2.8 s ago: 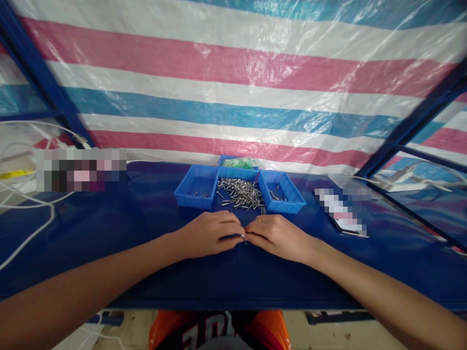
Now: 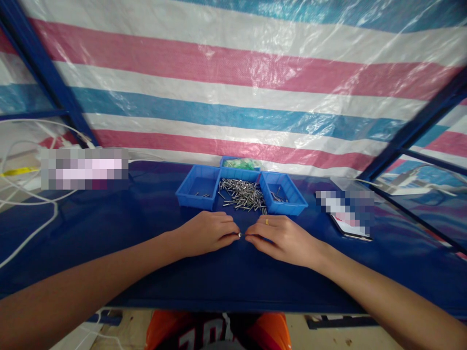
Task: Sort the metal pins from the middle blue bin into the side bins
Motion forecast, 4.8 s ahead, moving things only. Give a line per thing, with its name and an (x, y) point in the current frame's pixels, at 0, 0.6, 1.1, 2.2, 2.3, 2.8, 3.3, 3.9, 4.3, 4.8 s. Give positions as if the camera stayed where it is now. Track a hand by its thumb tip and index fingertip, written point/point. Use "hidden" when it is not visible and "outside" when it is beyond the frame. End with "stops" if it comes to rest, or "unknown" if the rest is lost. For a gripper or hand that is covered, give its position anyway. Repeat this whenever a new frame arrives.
small silver metal pin: (240, 235) (243, 233) (247, 242) (243, 227) (243, 227) (244, 225) (244, 226) (262, 210) (264, 212) hidden
left hand: (238, 236)/(236, 237) (239, 233)/(237, 234) (242, 245)/(245, 244) (230, 229)/(229, 231) (231, 229)/(230, 230) (234, 229)/(230, 231) (234, 227)/(233, 229) (229, 225)/(226, 225) (226, 220)/(227, 213) (227, 221)/(227, 220)
right hand: (250, 239)/(246, 240) (252, 237)/(249, 241) (250, 239)/(249, 243) (255, 229)/(251, 232) (254, 229)/(251, 231) (256, 228)/(253, 231) (254, 230)/(250, 234) (265, 209)/(261, 211) (281, 192)/(281, 191) (252, 237)/(246, 238)

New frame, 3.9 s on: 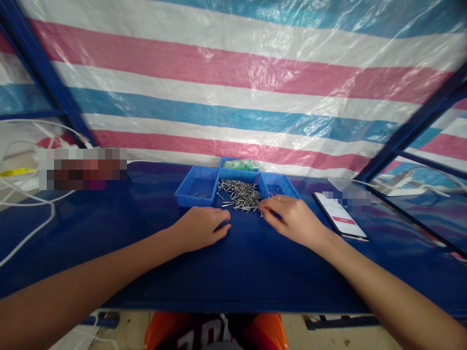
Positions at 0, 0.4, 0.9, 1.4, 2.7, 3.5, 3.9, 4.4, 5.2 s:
small silver metal pin: (227, 204) (227, 204) (229, 209) (242, 229) (242, 225) (240, 225) stops
left hand: (227, 226)/(224, 226) (224, 221)/(226, 214) (226, 222)/(225, 220) (230, 229)/(232, 229) (235, 226)/(234, 228) (233, 230)/(233, 232) (239, 231)/(242, 228) (238, 228)/(240, 227) (234, 231)/(230, 232)
right hand: (263, 210)/(259, 211) (279, 193)/(279, 192) (250, 238)/(244, 239) (249, 233)/(243, 226) (249, 231)/(246, 234) (251, 226)/(246, 227) (247, 231)/(243, 233) stops

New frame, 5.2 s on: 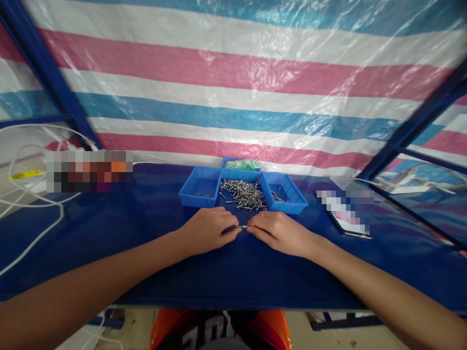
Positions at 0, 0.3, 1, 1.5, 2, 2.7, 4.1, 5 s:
right hand: (249, 230)/(247, 232) (250, 228)/(249, 231) (249, 234)/(252, 239) (255, 224)/(255, 226) (254, 238)/(247, 237) (254, 235)/(245, 227) (257, 229)/(253, 232) (257, 227)/(255, 229)

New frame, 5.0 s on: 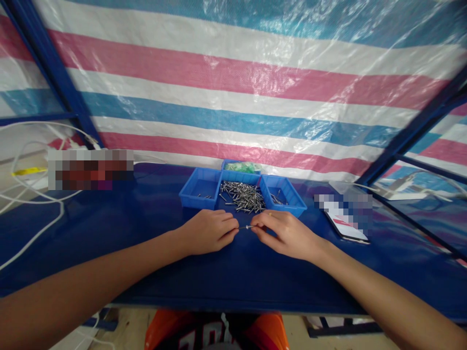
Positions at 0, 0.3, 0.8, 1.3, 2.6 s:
left hand: (236, 231)/(233, 233) (237, 227)/(235, 229) (238, 229)/(237, 229) (235, 234)/(232, 235) (242, 238)/(245, 238)
right hand: (255, 229)/(253, 230) (253, 229)/(250, 230) (253, 237)/(250, 238) (254, 232)/(251, 233) (247, 239)/(246, 242)

